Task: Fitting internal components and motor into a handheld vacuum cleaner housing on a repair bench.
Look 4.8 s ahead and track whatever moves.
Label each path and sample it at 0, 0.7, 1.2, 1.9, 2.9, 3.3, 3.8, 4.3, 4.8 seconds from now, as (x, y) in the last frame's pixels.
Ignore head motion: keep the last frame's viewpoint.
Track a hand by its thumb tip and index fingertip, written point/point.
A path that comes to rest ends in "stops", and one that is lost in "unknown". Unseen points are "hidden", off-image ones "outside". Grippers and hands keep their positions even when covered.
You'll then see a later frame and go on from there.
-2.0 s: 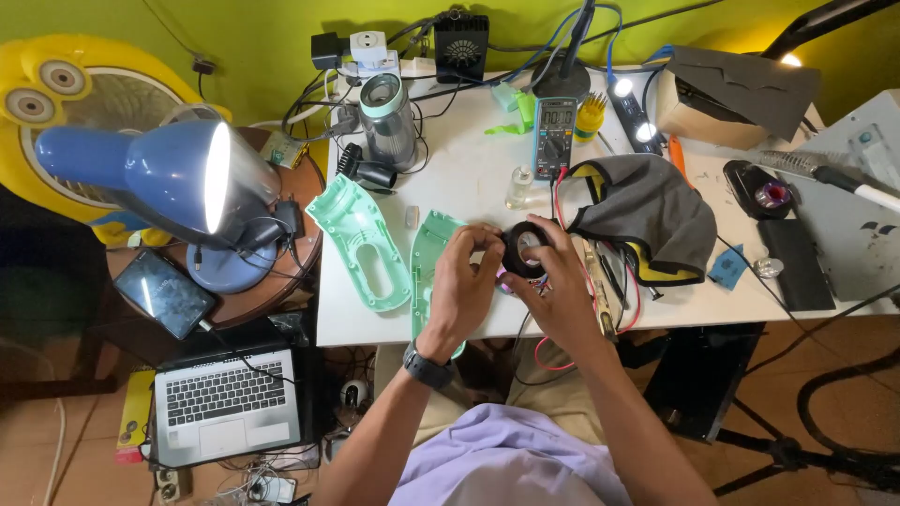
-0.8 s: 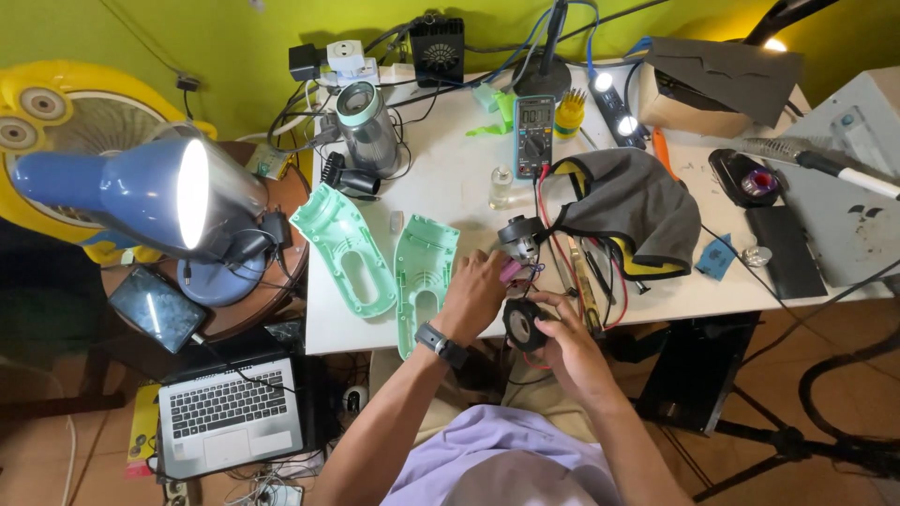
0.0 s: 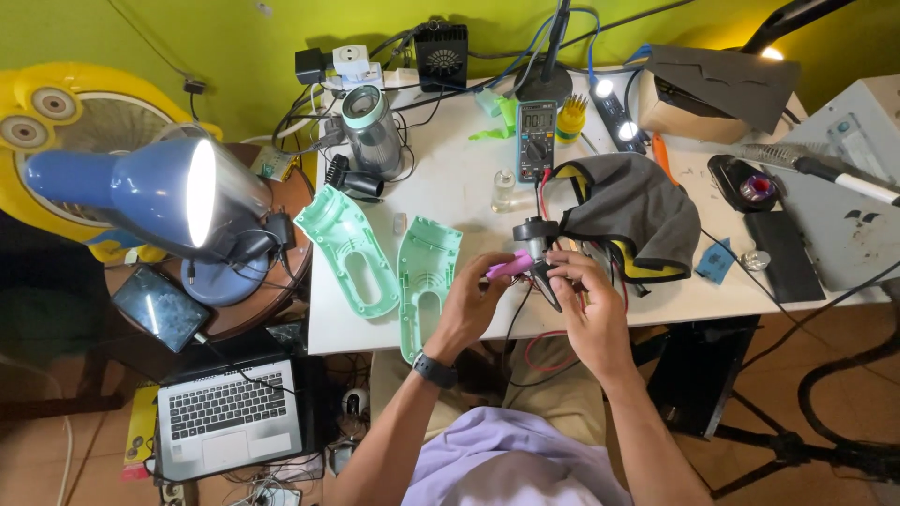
black electrical tape roll: (546, 285) (550, 275) (548, 263) (549, 292) (547, 307) (546, 312) (538, 316) (548, 273) (561, 264)
pink battery with circuit board: (510, 266) (518, 253) (513, 244) (523, 260) (520, 265) (522, 277) (519, 279) (536, 295) (535, 299)
left hand: (507, 275)/(513, 254) (517, 265)/(516, 232) (521, 259)/(511, 224) (528, 273)/(545, 246) (538, 271)/(541, 246) (546, 295)/(540, 260) (539, 297)/(540, 270) (538, 306)/(547, 278) (541, 316)/(521, 267)
right hand: (555, 274)/(549, 274) (555, 258)/(554, 252) (545, 247)/(543, 242) (545, 262)/(545, 256) (545, 272)/(544, 267) (549, 285)/(586, 248) (569, 274)/(549, 282) (554, 286)/(547, 276) (552, 297)/(556, 280)

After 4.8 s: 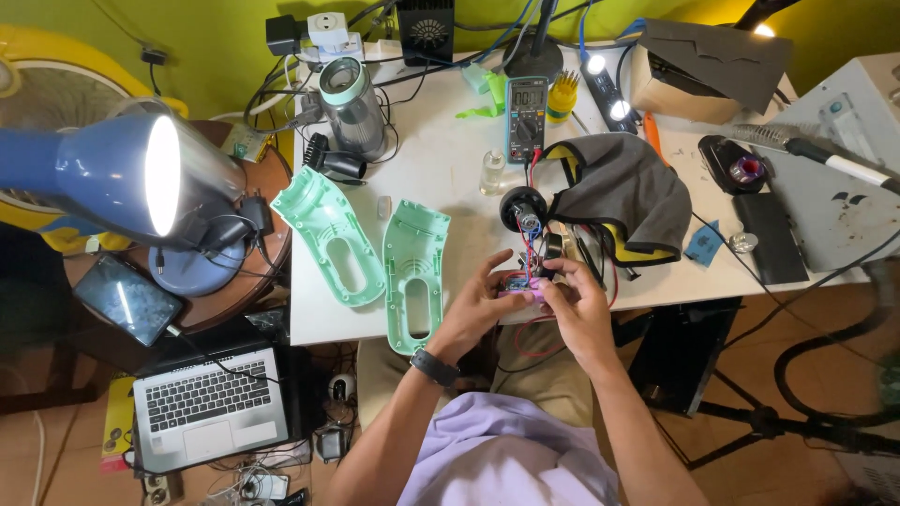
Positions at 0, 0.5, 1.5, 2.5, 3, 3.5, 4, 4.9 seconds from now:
black electrical tape roll: (551, 249) (559, 247) (565, 243) (566, 253) (571, 257) (569, 256) (566, 250) (537, 247)
pink battery with circuit board: (525, 285) (529, 283) (534, 284) (530, 286) (534, 277) (538, 272) (533, 273) (526, 260)
left hand: (531, 303)/(510, 252) (529, 290)/(538, 269) (535, 254)/(535, 252) (537, 243)/(542, 244) (472, 255)/(454, 227) (556, 274)/(547, 253) (518, 245)/(524, 225) (516, 249)/(531, 233)
right hand: (542, 282)/(546, 265) (543, 290)/(549, 261) (556, 271)/(562, 264) (556, 274)/(565, 244) (564, 271)/(573, 242) (562, 274)/(567, 242) (552, 266)/(564, 237) (519, 267)/(537, 222)

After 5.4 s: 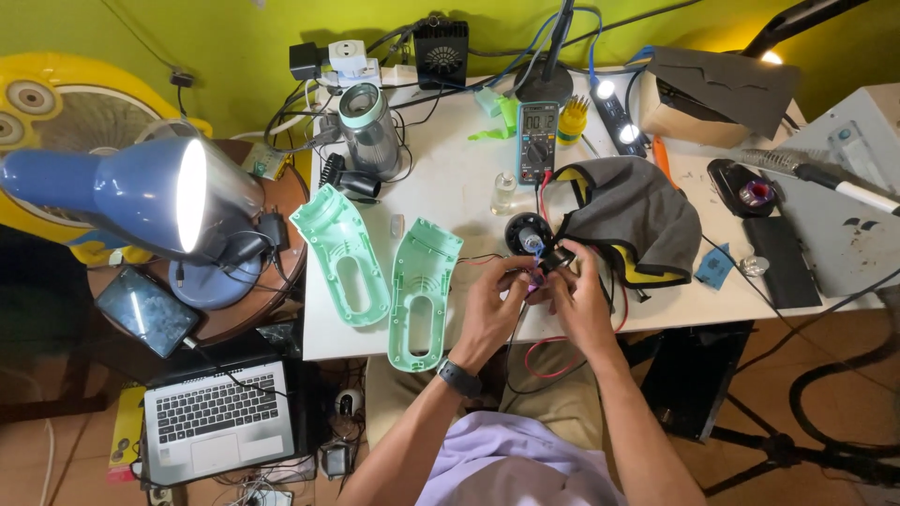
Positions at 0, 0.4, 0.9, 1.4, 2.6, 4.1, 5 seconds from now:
black electrical tape roll: (555, 259) (556, 260) (551, 250) (555, 204) (518, 233) (526, 253) (529, 296)
pink battery with circuit board: (533, 278) (526, 283) (524, 288) (538, 281) (508, 264) stops
vacuum motor with black impeller: (527, 235) (525, 236) (529, 234) hidden (610, 277) stops
left hand: (522, 276)/(533, 259) (511, 270)/(531, 254) (510, 246)/(509, 218) (521, 222)/(535, 199) (508, 282)/(498, 257) (510, 267)/(514, 244) (528, 269)/(529, 248)
right hand: (552, 274)/(560, 242) (534, 272)/(555, 261) (534, 274)/(556, 259) (517, 287)/(552, 259) (536, 289)/(543, 290) (520, 278)/(549, 245) (530, 312)/(544, 275)

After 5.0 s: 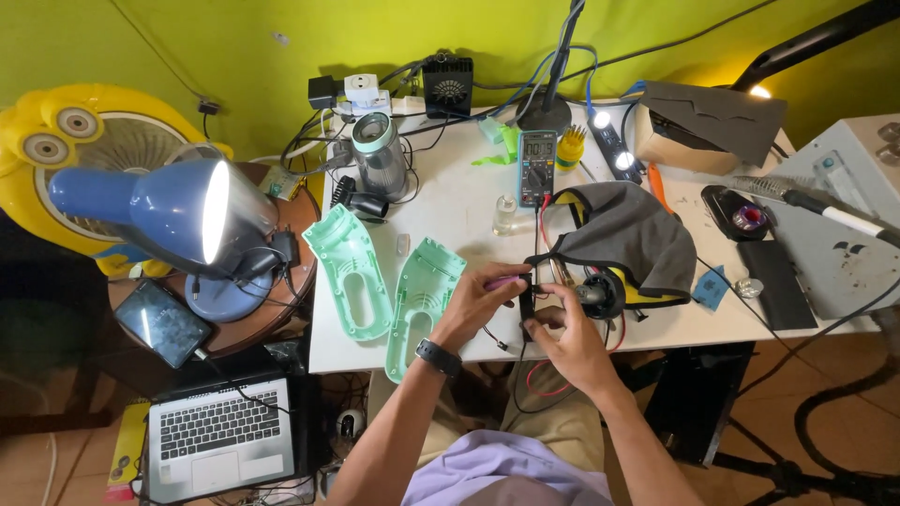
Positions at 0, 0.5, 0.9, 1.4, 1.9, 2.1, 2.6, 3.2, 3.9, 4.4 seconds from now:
black electrical tape roll: (527, 311) (526, 319) (526, 314) (527, 319) (526, 329) (526, 330) (516, 301) (520, 265) (523, 271) (528, 261)
pink battery with circuit board: (506, 282) (509, 282) (509, 278) (523, 278) (540, 287) (540, 289) (524, 281) (512, 283) (510, 288) (511, 276)
vacuum motor with black impeller: (600, 292) (600, 292) (600, 299) (599, 308) (601, 316) (601, 321) hidden hidden hidden hidden
left hand: (526, 283)/(528, 263) (531, 284)/(531, 269) (526, 279)/(524, 264) (536, 281)/(541, 265) (552, 291)/(559, 278) (554, 297)/(560, 281) (537, 289)/(539, 269) (531, 287)/(526, 274) (526, 298)/(517, 293) (521, 286)/(525, 261)
right hand: (529, 325)/(542, 290) (533, 287)/(535, 280) (548, 277)/(540, 267) (544, 281)/(520, 296) (532, 297)/(525, 295) (539, 301)/(529, 297) (509, 254)/(507, 261) (514, 244)/(525, 252) (522, 249)/(534, 258) (536, 259)/(551, 240)

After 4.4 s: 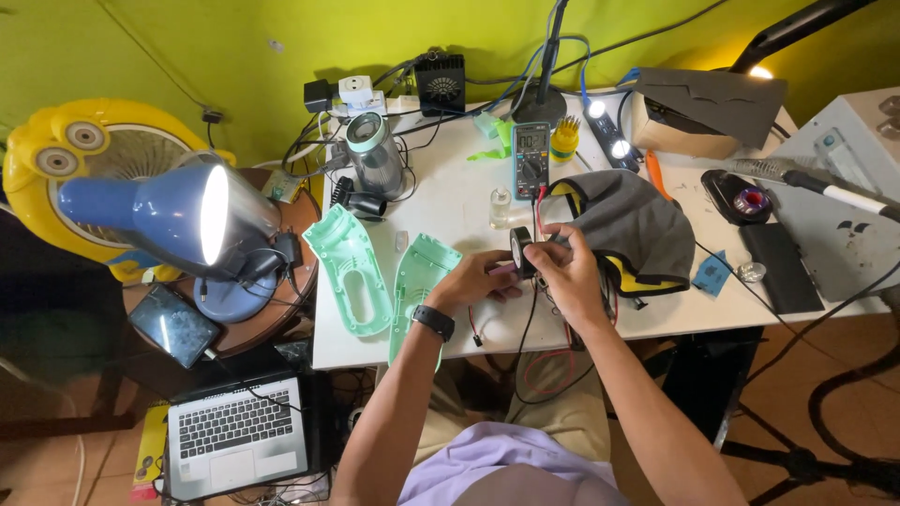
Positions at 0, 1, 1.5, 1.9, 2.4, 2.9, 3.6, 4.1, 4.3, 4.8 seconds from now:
black electrical tape roll: (522, 253) (523, 260) (522, 249) (525, 254) (528, 264) (538, 279) (538, 281) (538, 278) (537, 284) (530, 282)
pink battery with circuit board: (506, 268) (509, 266) (518, 257) (526, 250) (535, 241) (534, 248) (544, 242) (542, 251) (536, 255) (535, 253)
left hand: (516, 278)/(520, 254) (499, 228)/(528, 244) (540, 241)/(532, 234) (533, 240)/(525, 230) (546, 258)/(538, 245) (546, 279)/(535, 270) (554, 275)/(535, 259) (522, 224)/(528, 219) (501, 262)/(518, 241) (523, 275)/(530, 255)
right hand: (528, 250)/(544, 231) (542, 264)/(536, 248) (545, 262)/(537, 236) (546, 254)/(538, 235) (556, 252)/(556, 238) (554, 251)/(554, 239) (563, 243)/(567, 230) (561, 251)/(560, 236) (560, 255)/(558, 240) (549, 264)/(548, 243)

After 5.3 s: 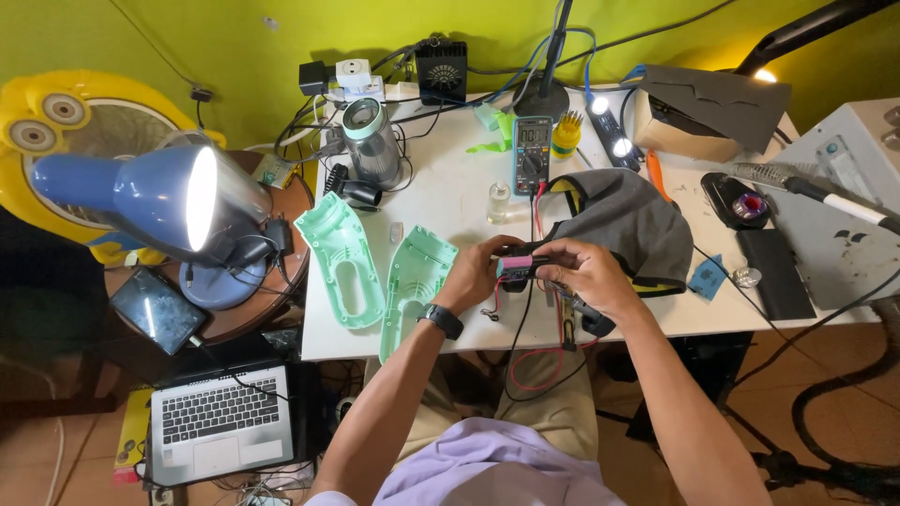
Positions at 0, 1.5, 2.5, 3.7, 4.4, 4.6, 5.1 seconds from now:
black electrical tape roll: (513, 278) (510, 268) (489, 228) (488, 243) (512, 260) (525, 269) (530, 273)
pink battery with circuit board: (519, 266) (520, 244) (503, 265) (515, 263) (522, 242) (522, 245) (531, 241)
left hand: (500, 259)/(525, 241) (491, 260)/(503, 239) (480, 191)/(476, 202) (477, 219)/(479, 211) (519, 253)/(505, 227) (530, 271)/(517, 250) (538, 283)/(520, 267)
right hand: (535, 273)/(536, 252) (532, 256)/(539, 241) (517, 275)/(519, 260) (521, 274)/(520, 254) (531, 251)/(540, 239) (535, 249)/(542, 238) (549, 243)/(549, 234)

